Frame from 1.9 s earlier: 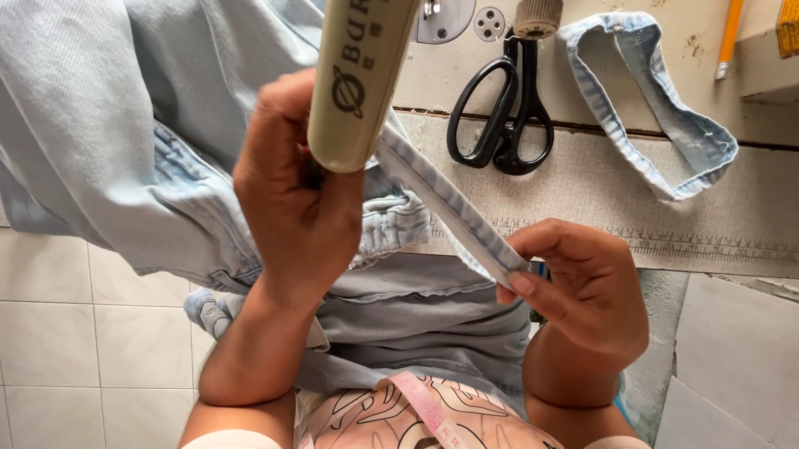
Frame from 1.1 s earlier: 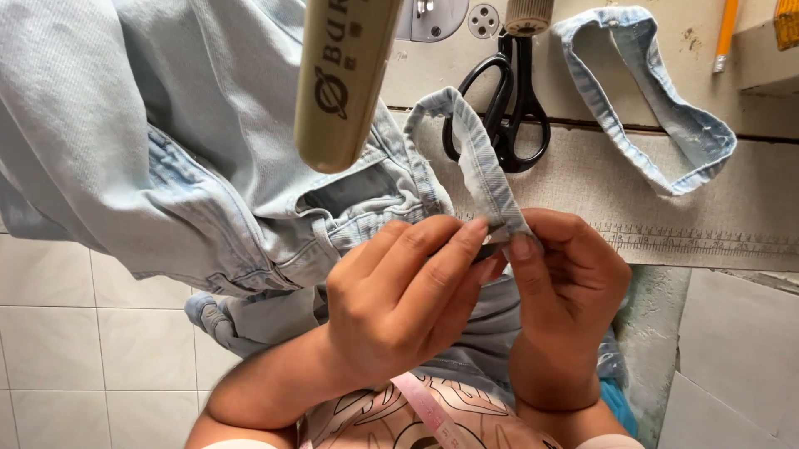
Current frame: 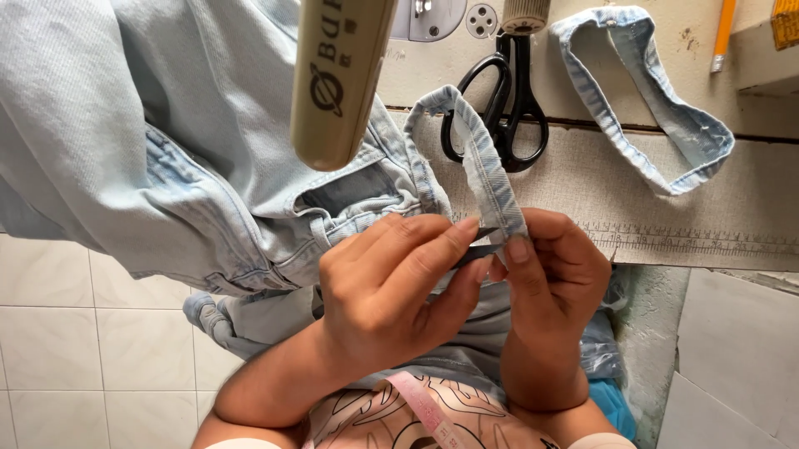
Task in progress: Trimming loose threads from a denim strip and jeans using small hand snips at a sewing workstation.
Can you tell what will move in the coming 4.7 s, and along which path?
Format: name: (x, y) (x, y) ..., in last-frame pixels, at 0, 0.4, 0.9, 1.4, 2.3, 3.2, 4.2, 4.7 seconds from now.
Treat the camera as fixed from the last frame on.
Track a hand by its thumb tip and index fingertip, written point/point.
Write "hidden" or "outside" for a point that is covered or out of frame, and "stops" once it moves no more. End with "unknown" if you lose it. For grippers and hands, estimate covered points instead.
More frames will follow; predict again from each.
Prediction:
small black thread snips: (471, 251) (476, 247) (481, 235) (434, 239) (465, 251) (442, 251) (438, 253) (436, 254)
left hand: (482, 260)/(473, 224) (484, 253)/(474, 223) (480, 241)/(477, 220) (479, 238)/(469, 189) (474, 261)/(465, 225) (477, 235)/(472, 228) (467, 239)/(464, 220) (469, 230)/(476, 219)
right hand: (517, 238)/(505, 230) (507, 236)/(505, 222) (504, 237)/(498, 235) (501, 239)/(489, 233) (509, 233)/(507, 221) (507, 230)/(497, 229) (493, 238)/(480, 230) (487, 237)/(474, 226)

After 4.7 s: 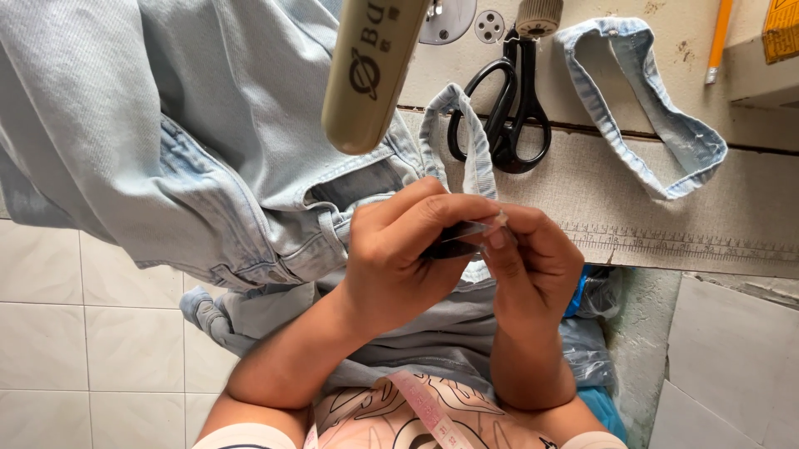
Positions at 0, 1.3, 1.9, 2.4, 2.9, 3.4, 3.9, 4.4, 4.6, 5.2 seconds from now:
light blue denim hem loop: (477, 168) (476, 177) (461, 169) (480, 172) (478, 175) (481, 174) (473, 188) (462, 191) (468, 190) (466, 183)
small black thread snips: (449, 243) hidden (441, 233) (442, 184) (463, 225) (467, 229) (427, 212) (407, 194) (438, 209) (455, 229)
left hand: (482, 221)/(490, 210) (483, 235)/(475, 206) (476, 217)/(485, 197) (463, 205)/(445, 149) (476, 228)/(469, 203) (494, 234)/(471, 206) (483, 242)/(466, 167) (440, 170)/(431, 171) (460, 234)/(448, 175) (467, 232)/(454, 207)
right hand: (496, 231)/(483, 220) (494, 227)/(491, 216) (490, 228)/(480, 217) (507, 220)/(498, 204) (501, 220)/(497, 204) (493, 235)/(486, 219) (496, 232)/(489, 214) (482, 229)/(471, 212) (489, 226)/(482, 205) (490, 222)/(486, 204)

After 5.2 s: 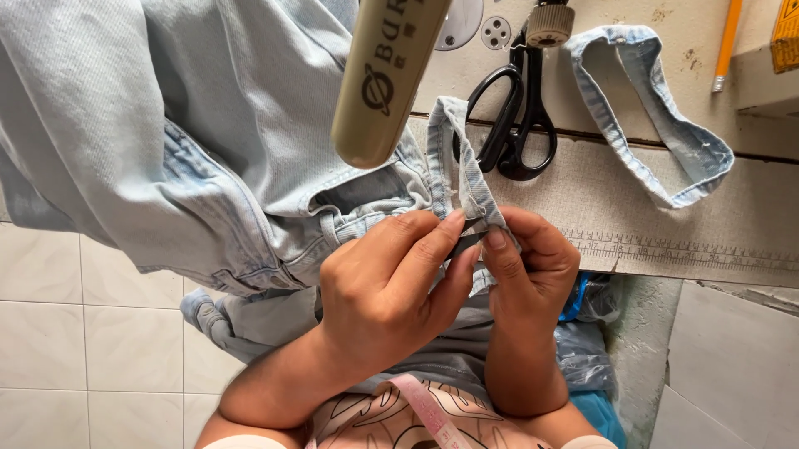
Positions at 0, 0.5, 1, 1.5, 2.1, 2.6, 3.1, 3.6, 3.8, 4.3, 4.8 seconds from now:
light blue denim hem loop: (471, 191) (474, 189) (473, 188) (479, 192) (477, 189) (474, 188) (477, 193) (480, 202) (481, 203) (490, 193) (490, 194)
small black thread snips: (461, 239) (475, 222) (448, 243) (438, 193) (466, 226) (466, 228) (435, 234) (438, 199) (440, 198) (475, 237) (450, 189)
left hand: (472, 242)/(460, 217) (474, 231)/(470, 211) (466, 221)/(484, 208) (478, 214)/(444, 150) (473, 236)/(461, 204) (471, 233)/(463, 205) (471, 217)/(464, 213) (462, 190)/(452, 184) (464, 189)/(463, 175) (493, 203)/(471, 207) (490, 216)/(460, 159)
right hand: (494, 230)/(490, 211) (494, 235)/(487, 221) (496, 236)/(488, 218) (497, 232)/(489, 207) (496, 224)/(489, 206) (491, 225)/(489, 208) (490, 233)/(483, 216) (498, 238)/(486, 220) (499, 238)/(486, 219) (513, 236)/(499, 216) (511, 231)/(503, 203)

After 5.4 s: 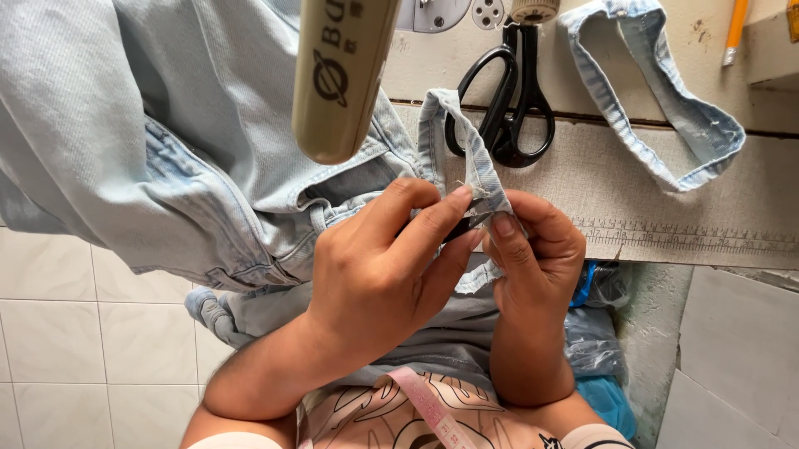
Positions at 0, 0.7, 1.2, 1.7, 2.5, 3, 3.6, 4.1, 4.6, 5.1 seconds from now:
light blue denim hem loop: (483, 182) (488, 186) (485, 190) (468, 192) (488, 172) (486, 177) (489, 176) (497, 185) (488, 188) (510, 199)
small black thread snips: (459, 226) (433, 214) (434, 206) (401, 198) (473, 218) (467, 212) (481, 199) (449, 206) (453, 165) (416, 191)
left hand: (472, 226)/(464, 193) (472, 211)/(468, 185) (446, 188)/(453, 181) (458, 178)/(455, 111) (483, 224)/(476, 196) (477, 211)/(469, 189) (483, 199)/(477, 183) (495, 205)/(491, 156) (440, 139)/(445, 140) (477, 190)/(468, 190)
right hand: (501, 219)/(495, 194) (500, 222)/(494, 198) (496, 223)/(491, 194) (490, 226)/(478, 202) (509, 192)/(497, 181) (500, 194)/(493, 190) (502, 201)/(491, 199) (509, 207)/(496, 194) (505, 208)/(493, 200) (587, 126)/(572, 111)

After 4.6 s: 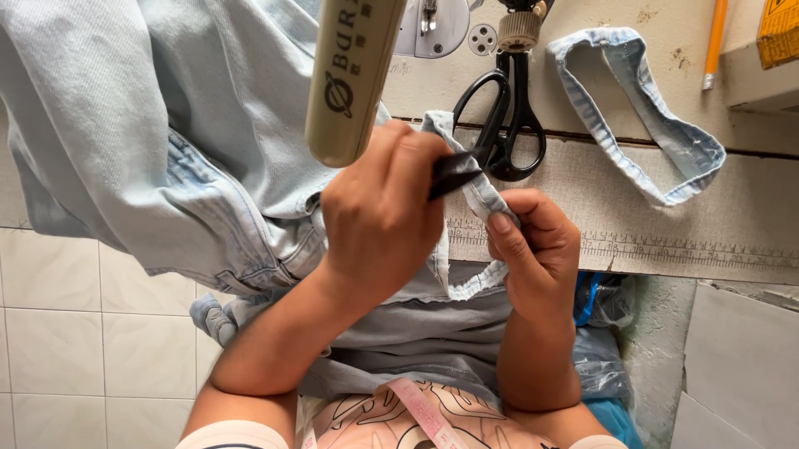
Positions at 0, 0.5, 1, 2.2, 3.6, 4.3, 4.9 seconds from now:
light blue denim hem loop: (483, 200) (498, 206) (448, 177) (458, 182) (455, 173) (450, 178) (475, 180)
small black thread snips: (448, 176) (414, 198) (329, 168) (461, 247) (448, 246) (302, 166) hidden
left hand: (436, 152)/(441, 153) (468, 197)/(461, 197) (348, 131)/(331, 53) (468, 258)/(462, 220) (480, 240)/(475, 206) (321, 117)/(314, 116) unknown
right hand: (499, 218)/(488, 211) (568, 142)/(556, 129) (512, 240)/(490, 235) (492, 240)/(497, 231) (500, 237)/(496, 228) (509, 241)/(503, 233) (561, 218)/(557, 214)

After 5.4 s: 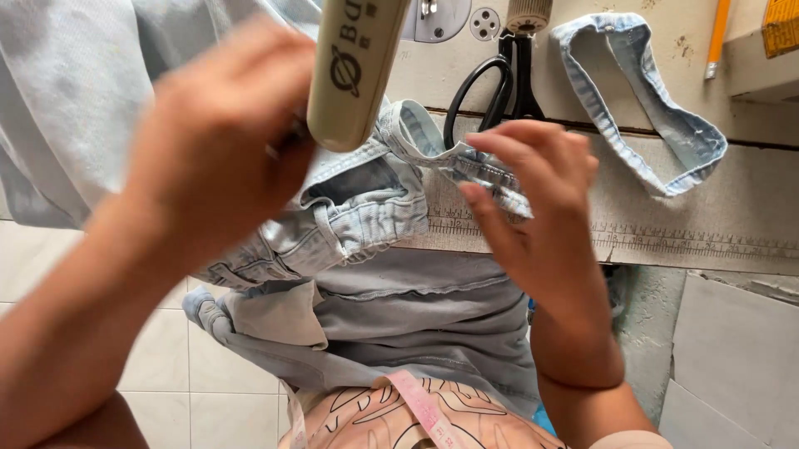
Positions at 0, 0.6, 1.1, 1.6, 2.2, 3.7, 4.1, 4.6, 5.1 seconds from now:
light blue denim hem loop: (459, 162) (465, 175) (495, 172) (486, 188) (474, 186) (475, 182) (479, 176) (490, 181) (486, 178)
small black thread snips: hidden (321, 159) (397, 191) (458, 216) (457, 214) hidden (457, 220) (440, 180) (464, 210)
left hand: (291, 108)/(310, 91) (396, 177)/(416, 193) (332, 107)/(291, 4) (461, 221)/(451, 199) (467, 219)/(452, 201) (469, 206)/(456, 190) (479, 203)/(478, 182) (469, 190)/(445, 141) (472, 217)/(466, 188)
right hand: (465, 185)/(471, 144) (457, 177)/(461, 183) (526, 182)/(520, 182) (488, 198)/(484, 197) (484, 205)/(484, 207) (481, 208)/(491, 211) (488, 211)/(492, 203) (495, 204)/(495, 198) (493, 200)/(493, 194)

